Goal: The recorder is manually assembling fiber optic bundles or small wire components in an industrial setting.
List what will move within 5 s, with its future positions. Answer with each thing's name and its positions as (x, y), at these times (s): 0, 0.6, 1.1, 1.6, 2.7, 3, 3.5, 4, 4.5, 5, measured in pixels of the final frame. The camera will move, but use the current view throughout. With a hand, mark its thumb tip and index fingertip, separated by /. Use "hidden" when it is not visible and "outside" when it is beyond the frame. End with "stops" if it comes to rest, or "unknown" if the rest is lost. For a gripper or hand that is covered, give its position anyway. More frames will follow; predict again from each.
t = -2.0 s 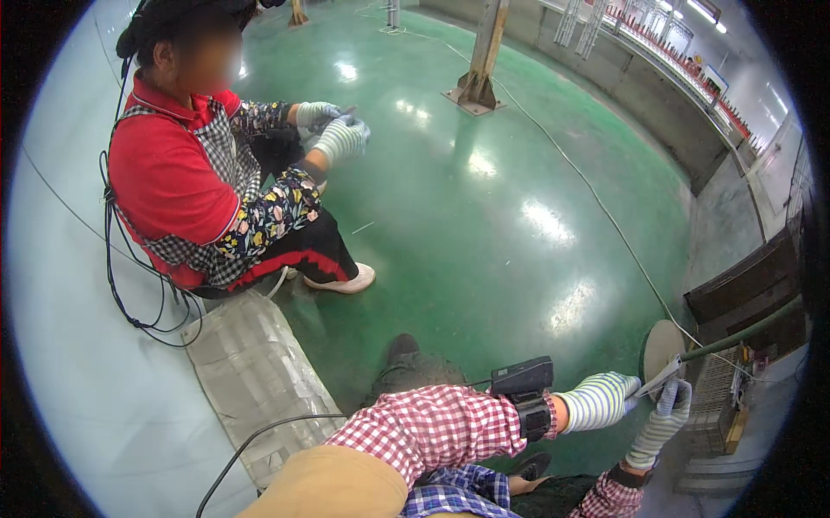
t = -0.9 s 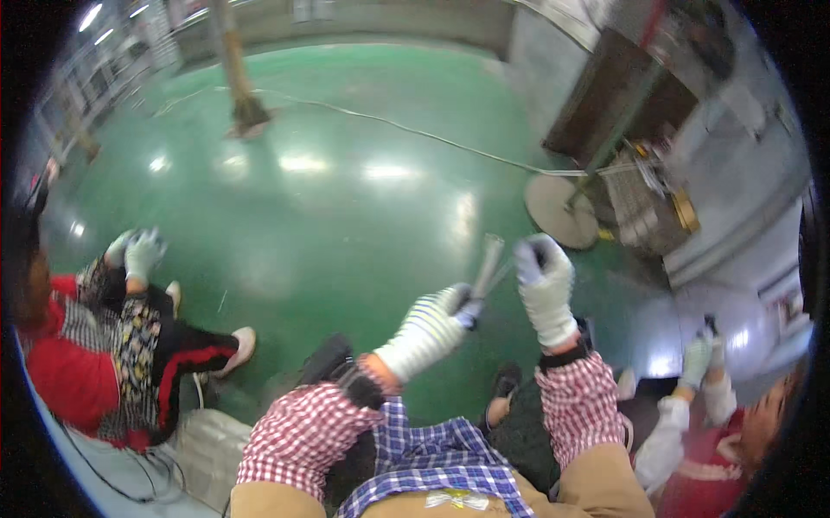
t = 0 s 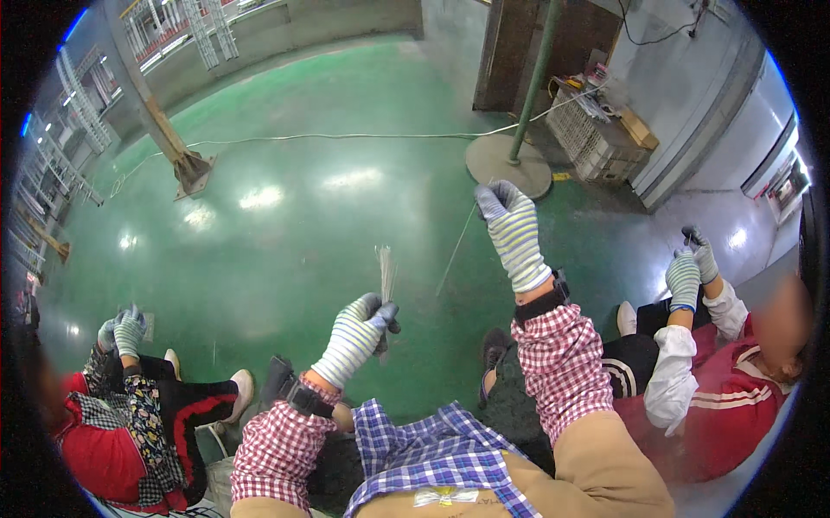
bundle of thin silver wires: (385, 291) (409, 287) (420, 307) (343, 290) (357, 273) (360, 284) (363, 281) (371, 283) stops
pair of thin silver wire strands: (456, 246) (438, 276) (479, 246) (407, 313) (384, 269) (390, 264) (390, 291) (398, 307) (400, 273) (408, 277)
left hand: (395, 305)/(392, 310) (406, 311)/(400, 309) (418, 325)/(412, 322) (385, 278)/(399, 278) (382, 268)/(404, 268) (387, 273)/(406, 281) (392, 268)/(412, 274) (401, 278)/(419, 287) (398, 272)/(416, 276) (403, 279)/(420, 280)
right hand: (486, 187)/(486, 195) (441, 228)/(441, 235) (497, 185)/(497, 188) (416, 270)/(415, 266) (392, 243)/(392, 245) (411, 248)/(398, 229) (413, 252)/(403, 228) (418, 263)/(412, 243) (414, 263)/(403, 246) (417, 267)/(405, 263)

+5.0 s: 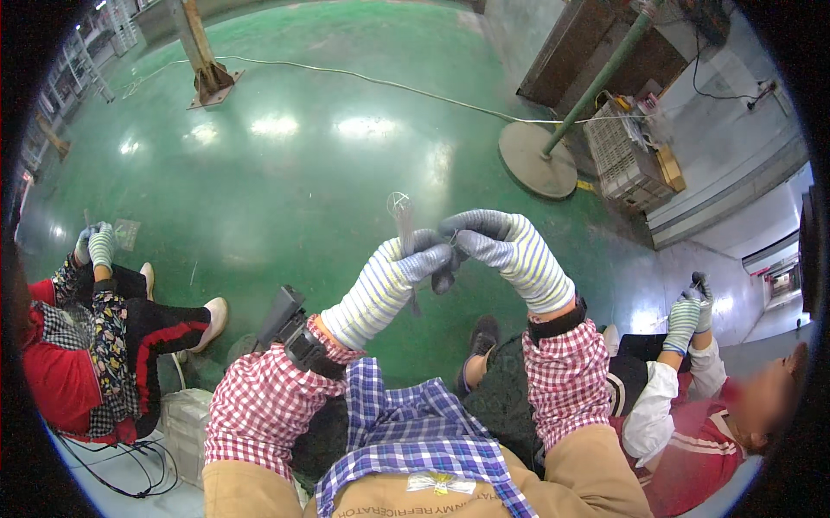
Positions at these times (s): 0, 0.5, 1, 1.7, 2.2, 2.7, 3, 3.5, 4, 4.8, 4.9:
bundle of thin silver wires: (407, 246) (406, 244) (411, 248) (417, 258) (407, 240) (416, 243) (413, 245) (425, 261) (367, 245) (416, 306) (415, 305)
pair of thin silver wire strands: (450, 246) (449, 246) (454, 250) (457, 248) (444, 232) (446, 235) (453, 229) (484, 230) (484, 258) (450, 275) (448, 275)
left hand: (447, 247)/(458, 252) (447, 249)/(456, 254) (452, 255)/(459, 262) (451, 258)/(454, 264) (442, 240)/(452, 249) (446, 245)/(452, 252) (446, 244)/(452, 253) (461, 265)/(463, 276) (425, 255)/(430, 242) (438, 295)/(453, 284) (437, 296)/(452, 284)
right hand: (465, 239)/(448, 230) (462, 247)/(452, 235) (467, 252)/(459, 238) (505, 198)/(489, 198) (457, 238)/(452, 215) (458, 236)/(454, 231) (467, 220)/(461, 215) (511, 186)/(505, 186) (532, 193)/(511, 186) (469, 217)/(448, 216) (468, 216)/(448, 216)

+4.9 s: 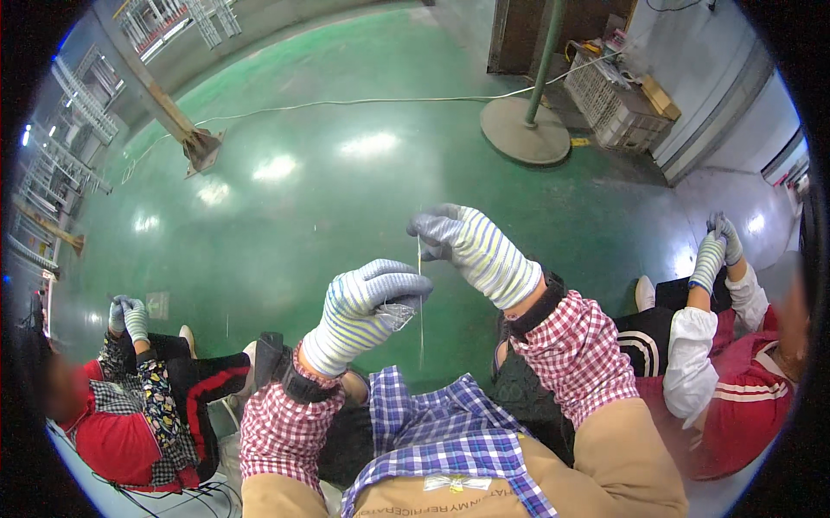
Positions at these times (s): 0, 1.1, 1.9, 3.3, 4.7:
bundle of thin silver wires: (393, 313) (361, 244) (385, 247) (382, 237) (387, 236)
pair of thin silver wire strands: (420, 278) (388, 248) (420, 228) (426, 214) (418, 203)
left hand: (414, 301)/(422, 287) (394, 262)/(391, 256) (411, 254)/(411, 254) (411, 248)/(411, 249) (390, 234)/(383, 227)
right hand: (424, 219)/(411, 222) (395, 250)/(396, 240) (426, 195)/(425, 201) (418, 235)/(422, 233) (408, 210)/(409, 218)

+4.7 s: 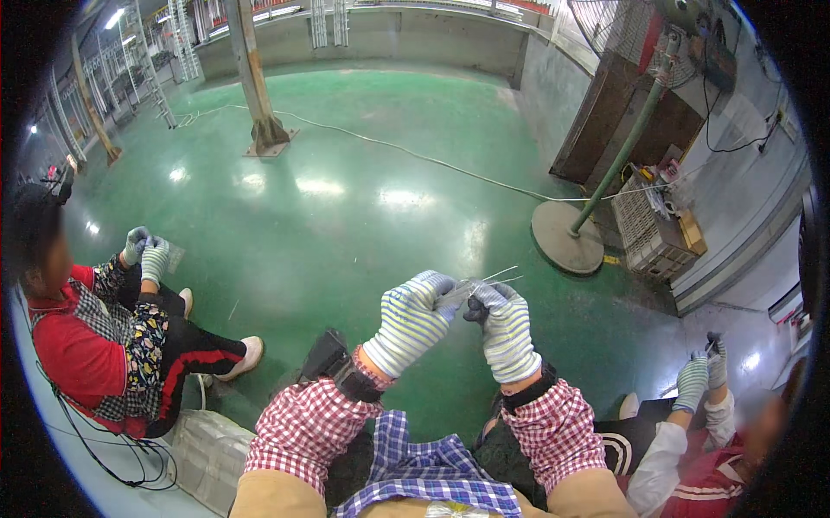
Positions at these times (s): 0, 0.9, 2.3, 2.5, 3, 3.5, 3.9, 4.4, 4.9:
bundle of thin silver wires: (453, 298) (455, 304) (440, 297) (431, 315) (427, 323) (436, 326) (477, 311) (480, 301) (450, 325)
pair of thin silver wire strands: (488, 280) (490, 280) (487, 295) (483, 295) (479, 301) (486, 300) (496, 300) (507, 299) (483, 306)
left hand: (455, 297)/(452, 289) (456, 298)/(455, 287) (469, 309)/(467, 317) (463, 306)/(464, 317) (455, 305)/(460, 319) (459, 305)/(465, 321) (466, 324)/(464, 302) (480, 315)/(470, 308) (448, 321)/(447, 313)
right hand: (478, 283)/(474, 289) (477, 284)/(474, 289) (492, 282)/(498, 296) (493, 281)/(500, 296) (497, 280)/(501, 296) (501, 280)/(507, 292) (513, 286)/(515, 282) (533, 283)/(523, 280) (502, 289)/(505, 301)

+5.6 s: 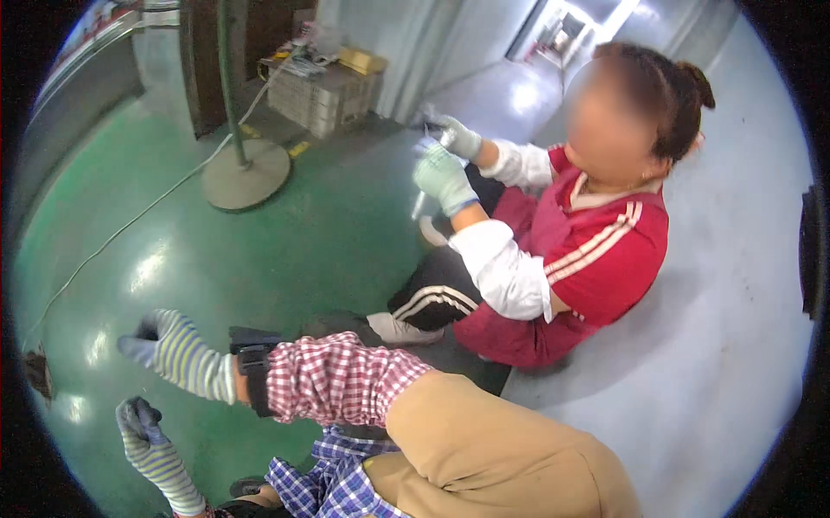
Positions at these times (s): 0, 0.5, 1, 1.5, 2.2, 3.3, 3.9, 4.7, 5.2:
bundle of thin silver wires: (152, 423) (146, 433) (164, 432) (197, 457) (256, 489) outside outside outside outside
pair of thin silver wire strands: hidden hidden hidden hidden (220, 429) (216, 489) outside hidden hidden
left hand: (140, 409)/(135, 401) (133, 404)/(151, 399) (145, 393)/(163, 396) (185, 446)/(180, 440) (228, 463)/(238, 457) outside/(247, 515) outside outside outside/(213, 503)
right hand: (124, 341)/(139, 345) (126, 336)/(140, 333) (139, 320)/(152, 320) (152, 350)/(166, 353) (185, 379)/(197, 377) (187, 332)/(191, 336) (197, 352)/(192, 348) (210, 399)/(208, 393) (314, 513)/(297, 493)

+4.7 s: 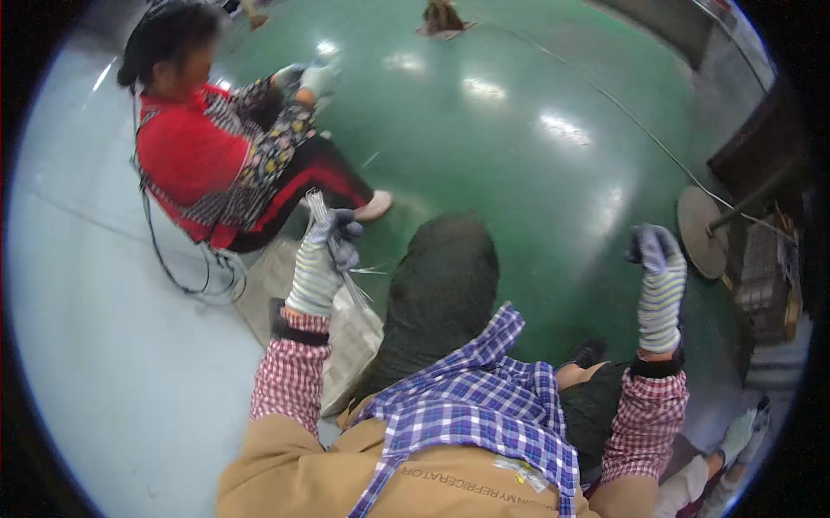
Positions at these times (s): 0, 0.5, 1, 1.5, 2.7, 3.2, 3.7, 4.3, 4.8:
bundle of thin silver wires: (324, 227) (500, 251) (522, 285) (544, 314) (549, 314) stops
left hand: (326, 219)/(346, 220) (507, 220)/(519, 214) (529, 253)/(547, 256) (555, 310)/(561, 307) (556, 303)/(562, 302) (553, 310)/(553, 308) (555, 310)/(556, 309) (559, 308)/(560, 311) (561, 315)/(559, 317)
right hand: (642, 236)/(633, 231) (513, 329)/(525, 311) (578, 298)/(581, 289) (560, 298)/(558, 290) (587, 285)/(582, 276) (574, 295)/(577, 289) (575, 297)/(580, 291) (637, 261)/(635, 252) (611, 268)/(610, 267)

